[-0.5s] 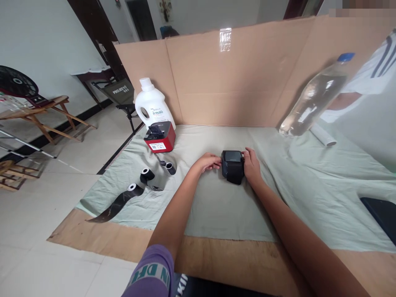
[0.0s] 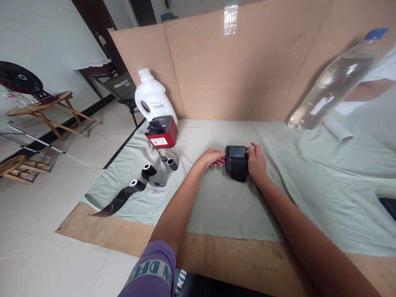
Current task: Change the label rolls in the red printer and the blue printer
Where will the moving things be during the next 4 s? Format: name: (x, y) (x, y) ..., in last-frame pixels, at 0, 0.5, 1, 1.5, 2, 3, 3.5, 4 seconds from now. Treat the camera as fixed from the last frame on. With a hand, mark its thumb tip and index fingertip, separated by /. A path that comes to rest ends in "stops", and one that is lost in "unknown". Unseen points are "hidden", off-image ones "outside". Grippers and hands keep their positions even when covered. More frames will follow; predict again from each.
black label roll with long tail: (135, 185) (135, 185) (135, 185) (135, 185) (135, 185) (135, 185) (125, 191) (226, 152)
black label roll with short tail: hidden hidden hidden hidden (239, 149) (176, 148) stops
right hand: (251, 146)/(249, 143) (252, 146)/(249, 143) (250, 147)/(252, 140) (242, 150)/(240, 150) (236, 155)/(237, 153) (161, 151)/(160, 141) (128, 195)/(129, 191) (225, 147)/(222, 147)

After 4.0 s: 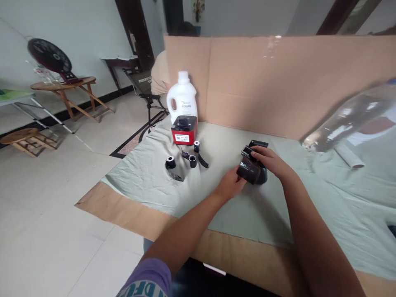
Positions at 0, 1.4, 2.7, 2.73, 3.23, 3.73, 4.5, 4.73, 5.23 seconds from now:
dark blue label printer: (256, 167) (256, 167) (252, 170) (252, 169) (257, 163) (338, 170) (341, 175) stops
left hand: (246, 176)/(247, 174) (255, 190)/(259, 186) (242, 167)/(242, 166) (240, 166)/(240, 162) (257, 154)/(248, 150) (339, 164)/(325, 154) (283, 215)/(279, 208) (190, 153)/(191, 148) (176, 126)/(177, 128)
right hand: (250, 154)/(245, 153) (257, 159)/(254, 158) (260, 161)/(258, 157) (261, 160)/(258, 158) (275, 149)/(263, 155) (383, 162)/(345, 166) outside/(375, 160) (298, 146)/(292, 146) (184, 139)/(189, 125)

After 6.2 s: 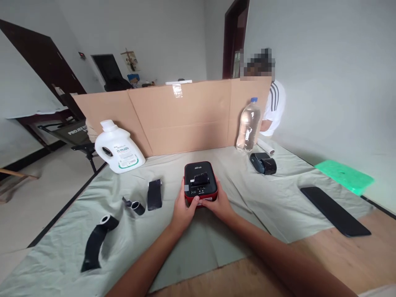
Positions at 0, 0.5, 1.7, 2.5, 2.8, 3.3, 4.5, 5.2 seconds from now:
red label printer: (200, 183) (198, 184) (199, 187) (199, 185) (195, 187) (193, 188) (194, 184) (196, 186)
thin black label roll: (137, 208) (137, 208) (137, 208) (137, 208) (137, 208) (137, 208) (150, 191) (197, 175)
black label roll with narrow tail: hidden hidden hidden hidden (195, 178) (114, 226) (116, 232) (116, 232)
left hand: (196, 195)/(184, 177) (194, 197)/(181, 179) (186, 194)/(186, 193) (187, 198)/(185, 184) (187, 197)/(185, 183) (180, 194)/(184, 182) (183, 195)/(188, 188) (190, 201)/(189, 186)
right hand: (198, 201)/(210, 174) (197, 202)/(210, 174) (199, 200)/(210, 171) (198, 181)/(193, 181) (198, 180)/(194, 182) (120, 228)/(106, 233) (144, 200)/(145, 194) (199, 177)/(194, 176)

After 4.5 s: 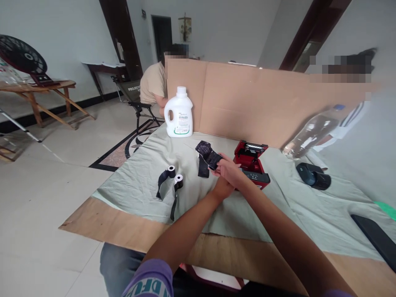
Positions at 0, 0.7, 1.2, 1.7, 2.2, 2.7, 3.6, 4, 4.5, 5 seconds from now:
red label printer: (251, 170) (252, 173) (254, 172) (252, 173) (248, 173) (248, 173) (217, 141) (182, 138) stops
thin black label roll: (214, 161) (245, 164) hidden hidden hidden hidden hidden hidden hidden hidden
left hand: (239, 176)/(242, 171) (245, 182)/(246, 170) (254, 179)/(257, 174) (257, 167)/(256, 169) (239, 167)/(240, 153) (241, 165)/(243, 155) (209, 140)/(210, 134) (176, 134)/(177, 134) (176, 130)/(176, 125) (265, 215)/(265, 200)
right hand: (213, 166)/(211, 162) (251, 166)/(243, 163) (268, 153)/(265, 155) (266, 169)/(263, 163) (264, 172)/(259, 160) (266, 169)/(257, 161) (220, 156)/(223, 136) (186, 147)/(188, 137) (215, 155)/(218, 143) (302, 170)/(317, 170)

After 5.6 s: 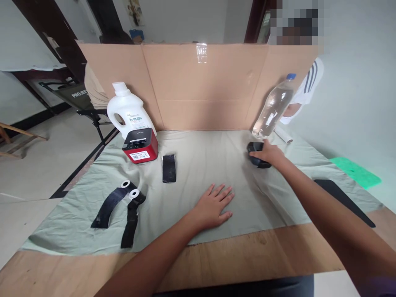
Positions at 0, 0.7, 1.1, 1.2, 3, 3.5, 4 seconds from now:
dark blue label printer: (259, 154) (213, 171) (216, 170) (215, 170) (215, 170) (215, 171) (214, 167)
left hand: (233, 215)/(235, 195) (237, 247)/(251, 229) (204, 164)/(202, 169) (204, 164)/(201, 167) unknown
right hand: (249, 153)/(263, 144) (203, 170)/(216, 155) (223, 156)/(220, 152) (223, 157)/(220, 152) (225, 156)/(226, 148) (226, 156)/(225, 149) (221, 157)/(216, 160)

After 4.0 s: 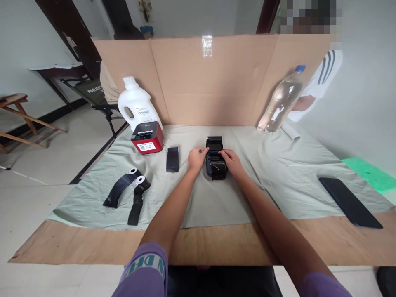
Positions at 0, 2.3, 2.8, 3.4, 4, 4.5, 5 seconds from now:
black label roll with white core: (134, 173) (193, 155) (212, 145) (217, 149) (216, 158) (214, 158) hidden
left hand: (208, 149)/(206, 154) (200, 159)/(201, 164) (214, 137)/(208, 143) (220, 158)/(205, 144) (221, 169)/(210, 159) (219, 170)/(211, 167) (216, 176)/(211, 170)
right hand: (223, 151)/(218, 154) (198, 151)/(196, 150) (218, 147)/(210, 140) (219, 148)/(216, 144) (217, 154)/(214, 150) (218, 156)/(213, 154) (218, 143)/(221, 143)

